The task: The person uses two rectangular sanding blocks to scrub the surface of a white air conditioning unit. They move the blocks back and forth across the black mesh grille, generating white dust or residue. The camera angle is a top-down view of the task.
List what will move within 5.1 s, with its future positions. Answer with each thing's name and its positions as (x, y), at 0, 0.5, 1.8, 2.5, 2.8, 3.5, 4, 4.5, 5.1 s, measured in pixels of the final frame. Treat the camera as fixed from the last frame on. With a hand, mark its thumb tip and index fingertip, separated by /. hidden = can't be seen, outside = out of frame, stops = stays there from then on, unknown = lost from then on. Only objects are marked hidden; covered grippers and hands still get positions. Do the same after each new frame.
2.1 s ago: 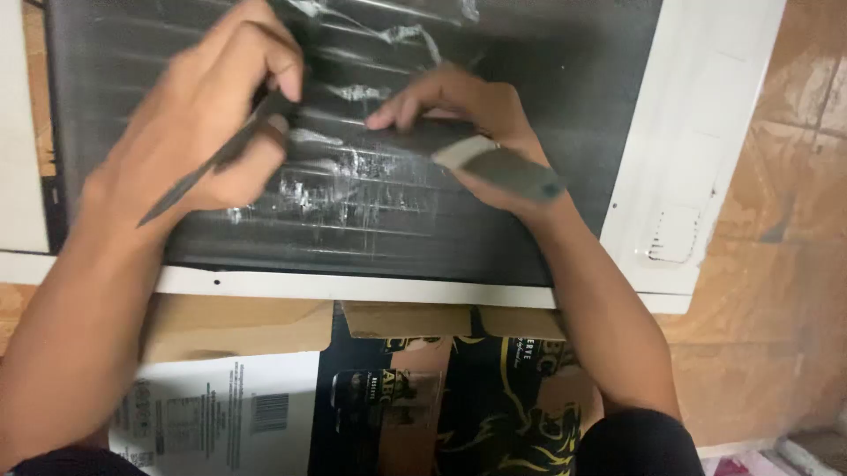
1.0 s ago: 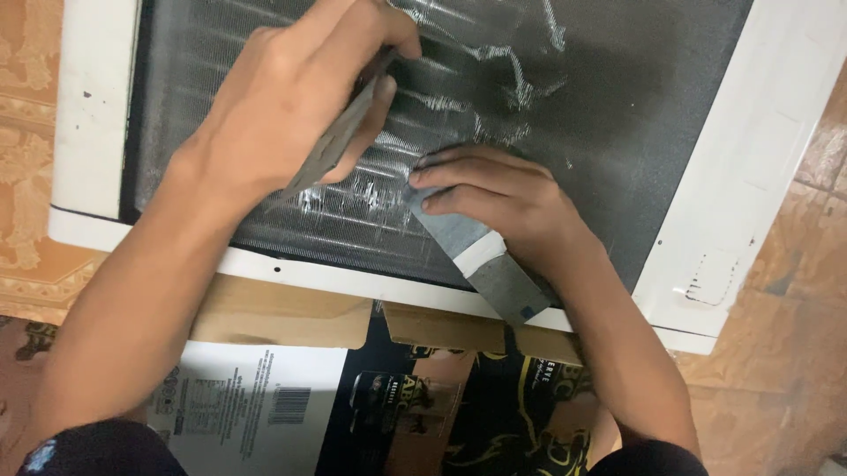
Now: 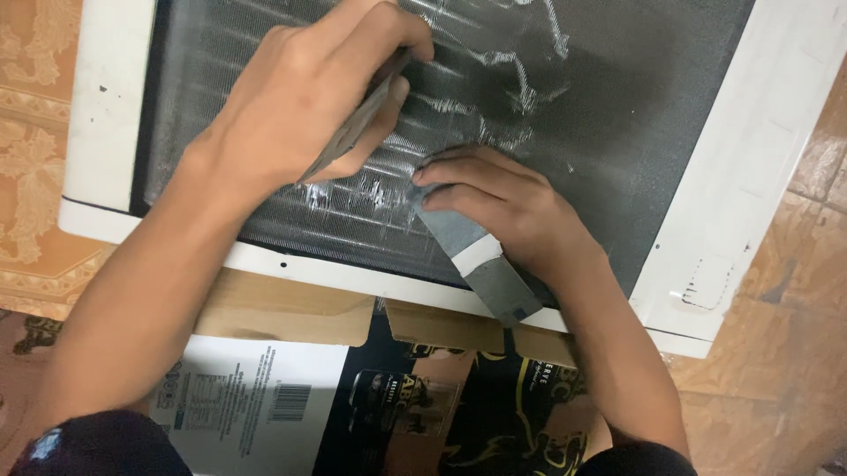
plain gray metal plate: (355, 122) (353, 121) (364, 129) (361, 131) (361, 131) (356, 120) (342, 120) (339, 119) (342, 61)
gray metal plate with white tape band: (474, 254) (474, 254) (499, 242) (466, 259) (458, 266) (570, 185) (655, 109) (597, 114) (484, 152)
left hand: (389, 75)/(414, 53) (389, 74)/(413, 52) (391, 85)/(413, 62) (392, 91)/(410, 62) (395, 95)/(409, 65) (386, 87)/(403, 62) (401, 165)/(408, 136) (381, 140)/(399, 151) (375, 66)/(408, 74)
right hand: (440, 209)/(431, 210) (438, 209)/(432, 208) (439, 199)/(453, 200) (425, 217)/(427, 221) (421, 215)/(423, 217) (466, 163)/(501, 144) (546, 154)/(603, 83) (513, 162)/(544, 92) (438, 193)/(437, 154)

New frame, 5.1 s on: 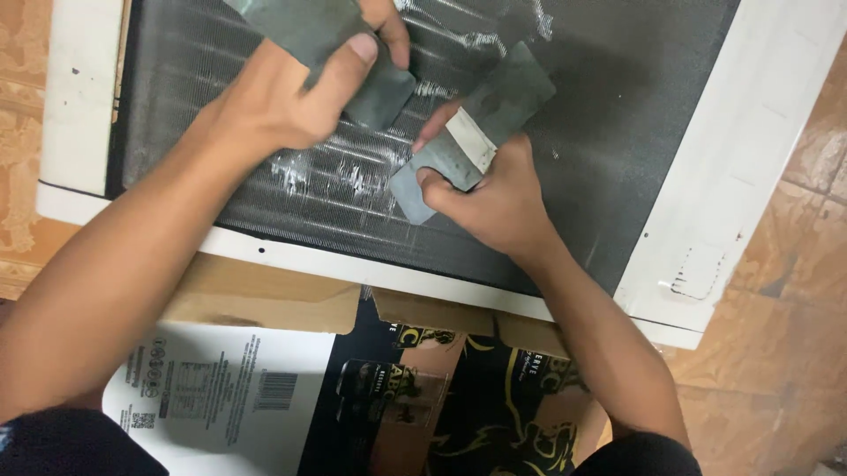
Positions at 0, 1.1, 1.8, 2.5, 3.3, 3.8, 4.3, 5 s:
plain gray metal plate: (331, 46) (340, 48) (345, 47) (350, 49) stops
left hand: (362, 50)/(396, 60) (371, 57)/(399, 67) stops

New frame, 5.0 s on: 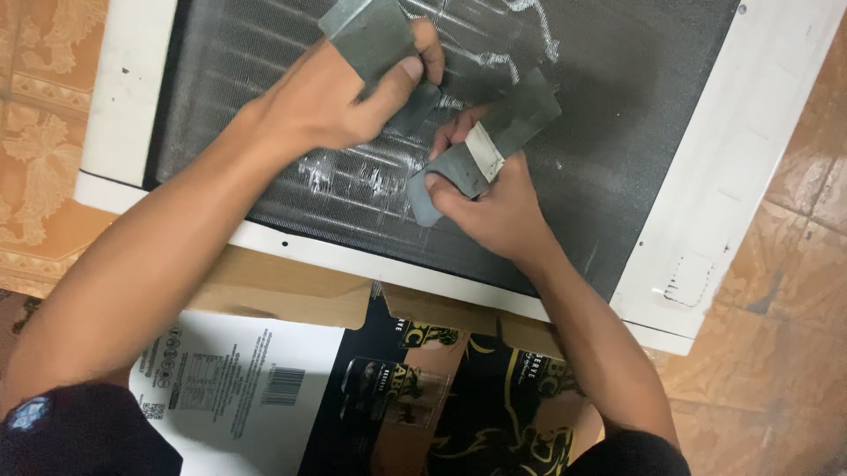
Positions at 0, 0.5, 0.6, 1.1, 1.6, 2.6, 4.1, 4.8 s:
gray metal plate with white tape band: (483, 151) (482, 149) (491, 147) (481, 153) (507, 141) (487, 149) stops
right hand: (435, 184)/(450, 138) (429, 191)/(441, 140) (433, 186)/(457, 146) (425, 185)/(447, 142) (455, 175)/(475, 136) (428, 183)/(454, 137) (437, 186)/(447, 149) (431, 187)/(450, 144)

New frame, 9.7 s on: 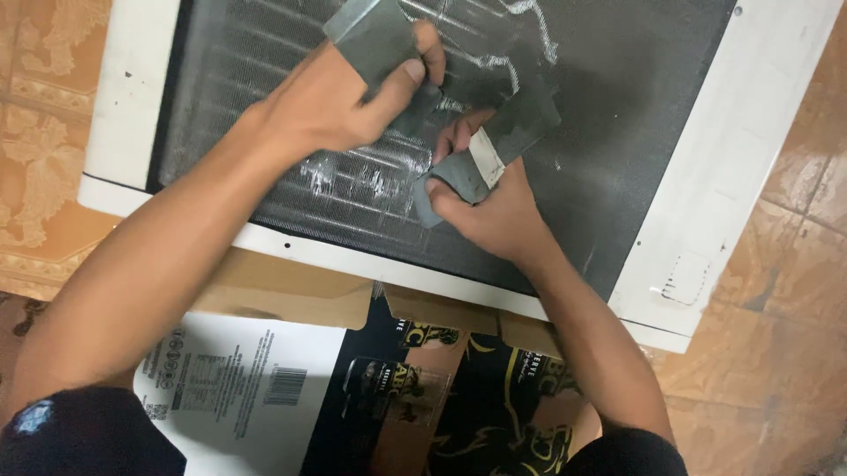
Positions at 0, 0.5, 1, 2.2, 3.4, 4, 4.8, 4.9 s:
right hand: (435, 191)/(454, 146) (445, 191)/(461, 147) (438, 193)/(455, 152) (434, 200)/(451, 159) (425, 200)/(447, 158) (415, 207)/(447, 161) (444, 177)/(463, 141) (445, 176)/(464, 141)

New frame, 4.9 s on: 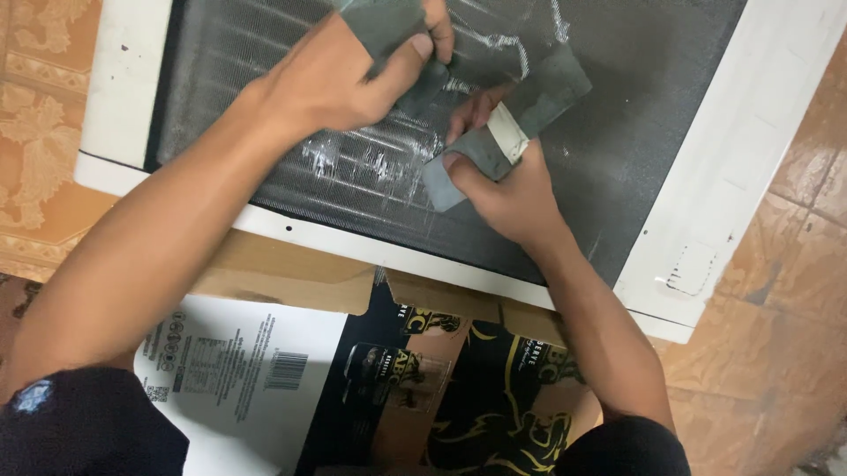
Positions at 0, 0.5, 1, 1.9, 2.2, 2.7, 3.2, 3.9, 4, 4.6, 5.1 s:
gray metal plate with white tape band: (507, 132) (500, 133) (496, 137) (504, 137) (496, 140) (498, 140) (494, 141) (493, 138) (505, 134) (488, 143) (485, 148)
right hand: (452, 163)/(473, 126) (442, 167)/(465, 124) (436, 167)/(462, 123) (443, 167)/(471, 128) (433, 174)/(466, 132) (427, 182)/(459, 143) (434, 173)/(461, 132) (431, 189)/(447, 160) (439, 175)/(460, 149) (423, 189)/(449, 154) (424, 196)/(445, 164)

